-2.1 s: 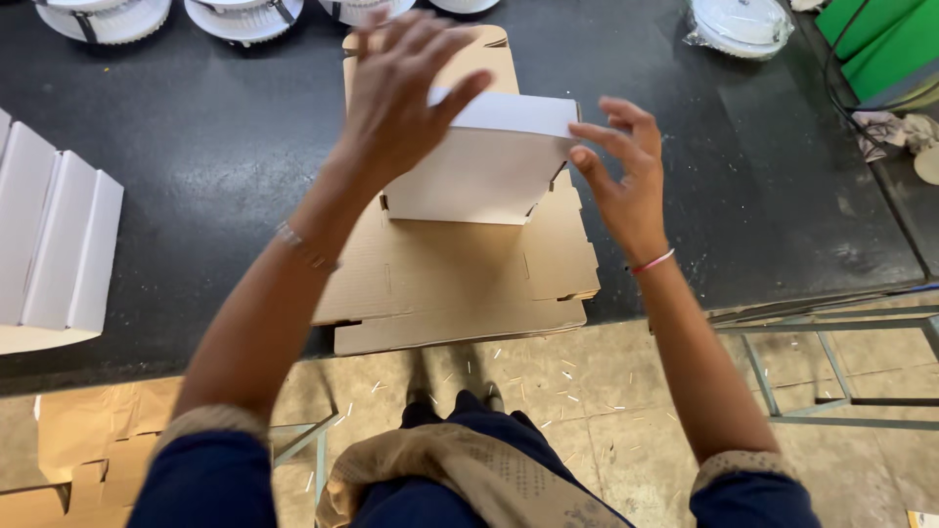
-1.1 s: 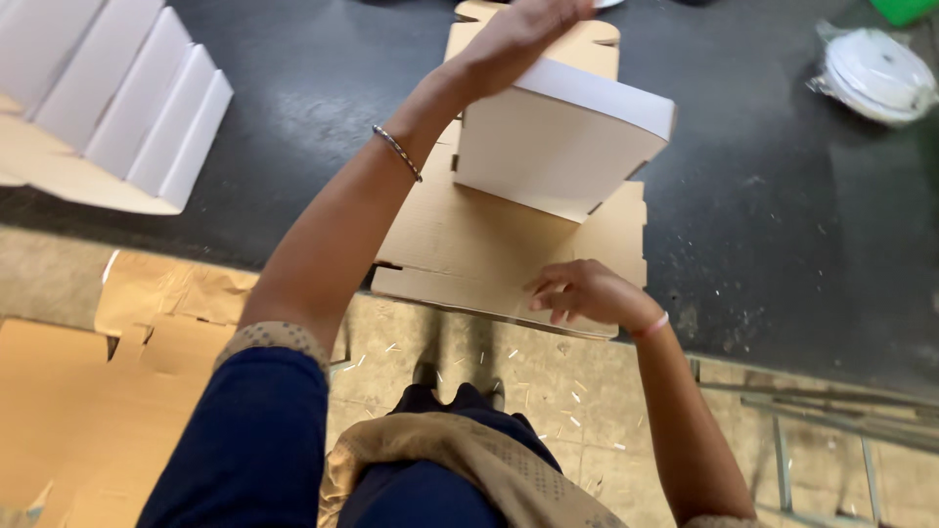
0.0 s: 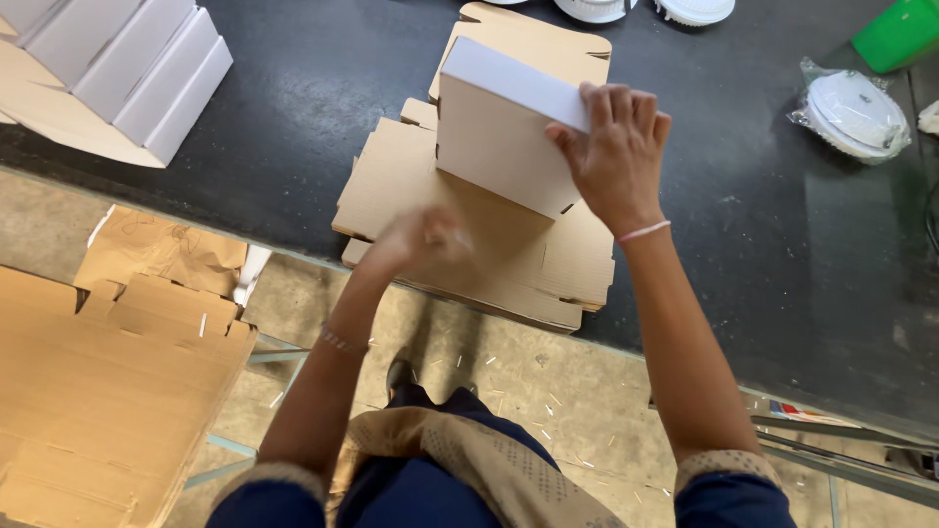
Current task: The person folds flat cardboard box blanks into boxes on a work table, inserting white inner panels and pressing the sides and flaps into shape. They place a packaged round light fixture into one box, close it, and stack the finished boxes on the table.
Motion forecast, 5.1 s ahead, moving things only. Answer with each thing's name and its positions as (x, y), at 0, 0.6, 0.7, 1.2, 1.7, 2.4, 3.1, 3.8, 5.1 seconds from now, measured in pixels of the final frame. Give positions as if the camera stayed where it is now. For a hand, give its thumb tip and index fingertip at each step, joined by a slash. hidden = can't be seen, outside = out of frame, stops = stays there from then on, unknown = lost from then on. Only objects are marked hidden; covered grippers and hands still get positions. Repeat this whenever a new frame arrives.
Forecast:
white cardboard box: (511, 129) (479, 225) (472, 205) outside outside outside hidden hidden hidden
plastic-wrapped round light with black clips: (855, 113) (855, 113) hidden hidden hidden hidden hidden hidden (782, 175)
left hand: (453, 231)/(457, 213) (432, 261)/(408, 244) (410, 244)/(381, 224) (143, 77)/outside outside outside (321, 91)/(301, 56) (651, 343)/(676, 340) (562, 179)/(550, 141)
right hand: (544, 125)/(584, 89) (586, 209)/(605, 189) (575, 198)/(573, 183) outside outside outside (480, 212)/(500, 183) (758, 245)/(752, 269) (798, 213)/(798, 209)

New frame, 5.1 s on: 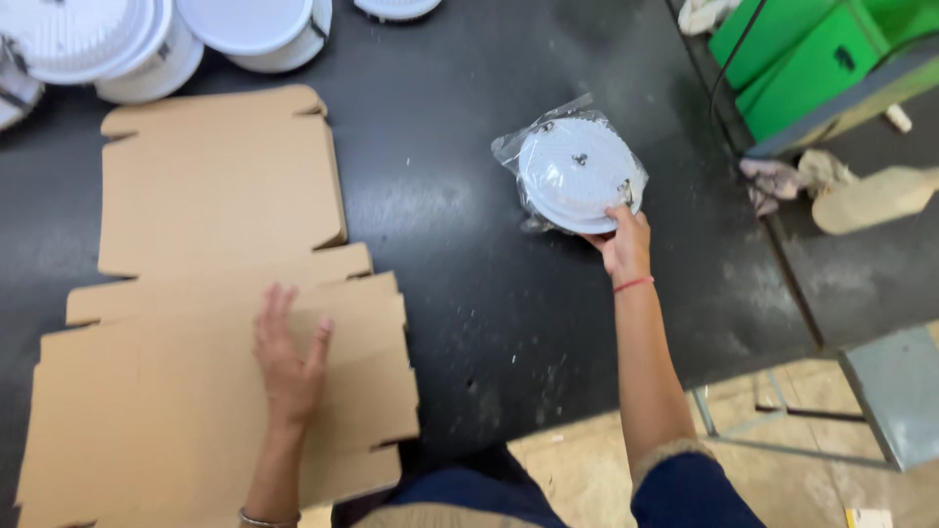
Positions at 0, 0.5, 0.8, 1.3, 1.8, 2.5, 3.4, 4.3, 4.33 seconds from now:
foldable white and brown cardboard box: (220, 323) (220, 323) (236, 346) (236, 342) (256, 339) (225, 322) (252, 309) (233, 349) (226, 356)
plastic-wrapped round light with black clips: (580, 170) (563, 261) stops
left hand: (327, 325)/(288, 291) (37, 469)/outside (45, 485)/(16, 458) (20, 498)/outside (110, 492)/(95, 453) (227, 476)/(202, 426) (148, 362)/(138, 319) outside outside
right hand: (611, 205)/(612, 194) (581, 349)/(595, 341) (387, 403)/(425, 368) (402, 391)/(414, 363) (394, 413)/(395, 401) (227, 471)/(258, 417) (250, 330)/(266, 292) (323, 301)/(295, 290) (345, 321)/(315, 307)

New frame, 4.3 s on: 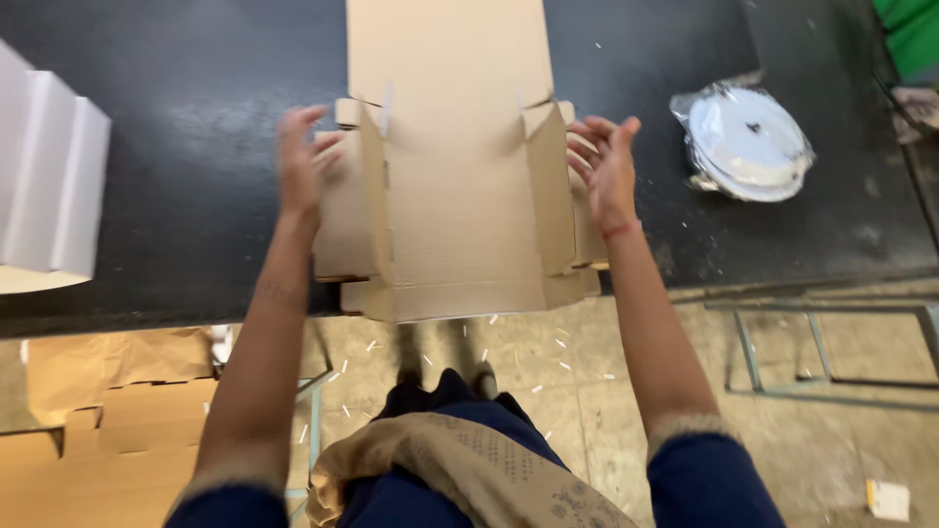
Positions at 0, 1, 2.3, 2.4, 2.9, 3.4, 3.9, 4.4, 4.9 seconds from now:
foldable white and brown cardboard box: (458, 176) (459, 194) (460, 157) (460, 164) (446, 170) (459, 170) (464, 176) (465, 170) (498, 147)
left hand: (297, 108)/(320, 105) (421, 288)/(415, 255) (363, 49)/(404, 71) (346, 58)/(388, 81) (316, 110)/(370, 128) (379, 151)/(361, 125) (418, 171)/(348, 120) (394, 155)/(333, 118) (487, 248)/(479, 201)
right hand: (636, 116)/(582, 118) (478, 326)/(479, 294) (489, 268)/(486, 266) (489, 269)/(484, 265) (488, 272)/(483, 267) (500, 265)/(492, 261) (503, 275)/(495, 270) (422, 291)/(445, 247) (515, 245)/(519, 233)

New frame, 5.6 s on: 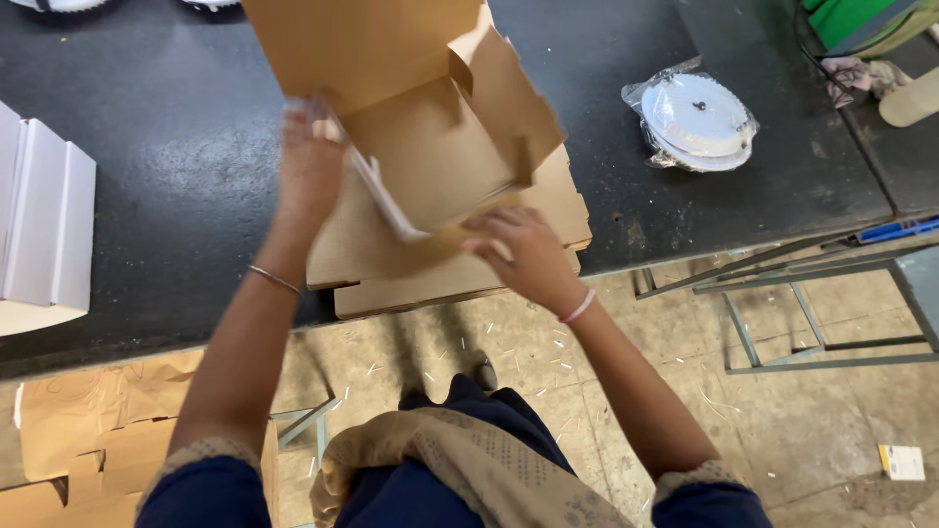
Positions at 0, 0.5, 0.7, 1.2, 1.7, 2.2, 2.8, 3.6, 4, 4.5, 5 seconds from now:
foldable white and brown cardboard box: (425, 132) (431, 120) (472, 148) (499, 155) (482, 150) (476, 153) (474, 162) (464, 151) (483, 149) (493, 149) (466, 143)
plastic-wrapped round light with black clips: (697, 117) (697, 117) (697, 117) (697, 117) (697, 117) (697, 117) (697, 117) (697, 117) (694, 118) (735, 128) (574, 139)
left hand: (337, 140)/(354, 119) (498, 207)/(480, 197) (456, 249)/(457, 253) (495, 241)/(480, 249) (486, 234)/(469, 215) (472, 217)/(470, 187) (511, 218)/(494, 229) (424, 185)/(417, 166) (574, 240)/(584, 227) (430, 243)/(427, 236) (402, 215)/(400, 210)
right hand: (478, 246)/(478, 229) (538, 148)/(522, 146) (547, 230)/(539, 223) (576, 199)/(548, 191) (541, 186)/(518, 179) (537, 181)/(500, 157) (522, 220)/(519, 202) (658, 148)/(662, 132) (730, 111)/(788, 107) (771, 133)/(766, 139) (640, 118)/(637, 99)

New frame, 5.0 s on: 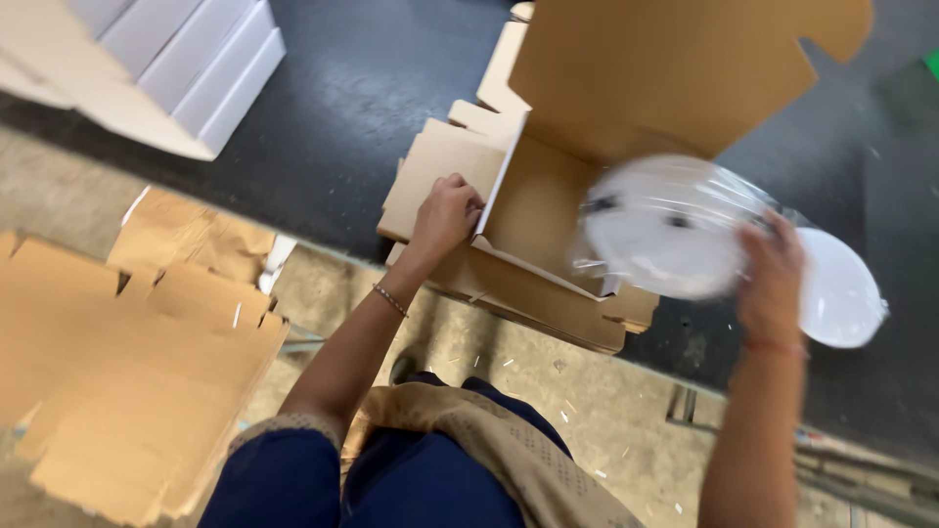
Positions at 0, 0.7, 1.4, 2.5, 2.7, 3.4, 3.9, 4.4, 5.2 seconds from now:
foldable white and brown cardboard box: (565, 176) (565, 183) (575, 164) (552, 216) (551, 217) (551, 137) (560, 128) (567, 118) (572, 116)
plastic-wrapped round light with black clips: (672, 224) (549, 206) (551, 204) hidden hidden hidden hidden hidden hidden
left hand: (475, 209)/(476, 205) (516, 356)/(526, 320) (557, 3)/outside (482, 222)/(492, 200) (474, 278)/(490, 210) (500, 86)/(468, 5) (501, 35)/(500, 32) outside (527, 1)/(517, 1)
right hand: (749, 236)/(757, 217) (587, 195)/(589, 185) (739, 118)/(795, 96) (627, 275)/(620, 246) (582, 320)/(607, 256) (668, 152)/(697, 122) (707, 123)/(705, 106) (706, 97)/(711, 79) (697, 118)/(704, 97)

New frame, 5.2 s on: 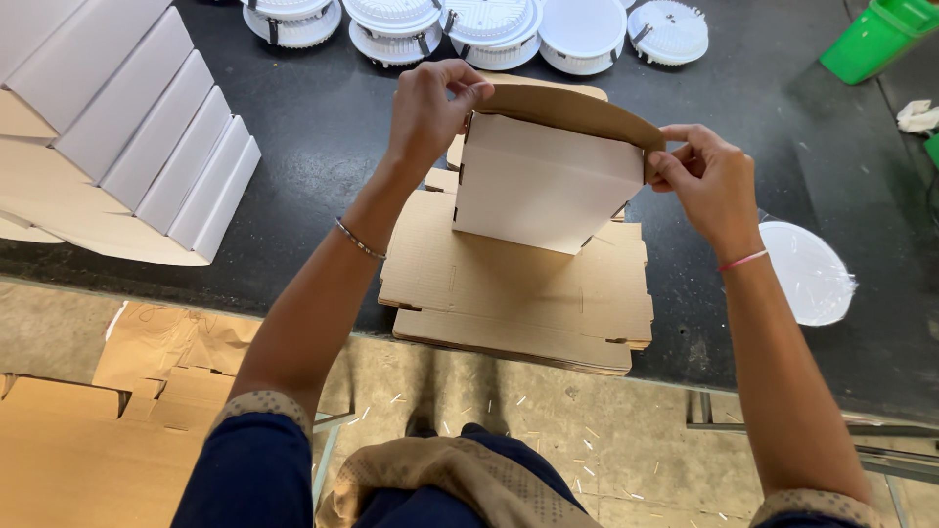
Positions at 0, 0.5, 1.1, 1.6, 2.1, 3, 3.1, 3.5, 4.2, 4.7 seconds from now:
foldable white and brown cardboard box: (546, 169) (540, 174) (541, 178) (550, 194) (499, 266) outside outside outside outside hidden
left hand: (490, 85)/(481, 85) (467, 141)/(470, 132) (593, 127)/(576, 80) (595, 161)/(578, 97) (483, 373)/(462, 315) (205, 308)/(73, 289) (168, 226)/outside (72, 55)/outside (33, 74)/outside (136, 197)/(38, 176)
right hand: (654, 154)/(656, 135) (631, 183)/(636, 163) (653, 192)/(657, 177) (634, 306)/(622, 295) (574, 269)/(555, 265) outside outside outside outside (313, 162)/(327, 126)

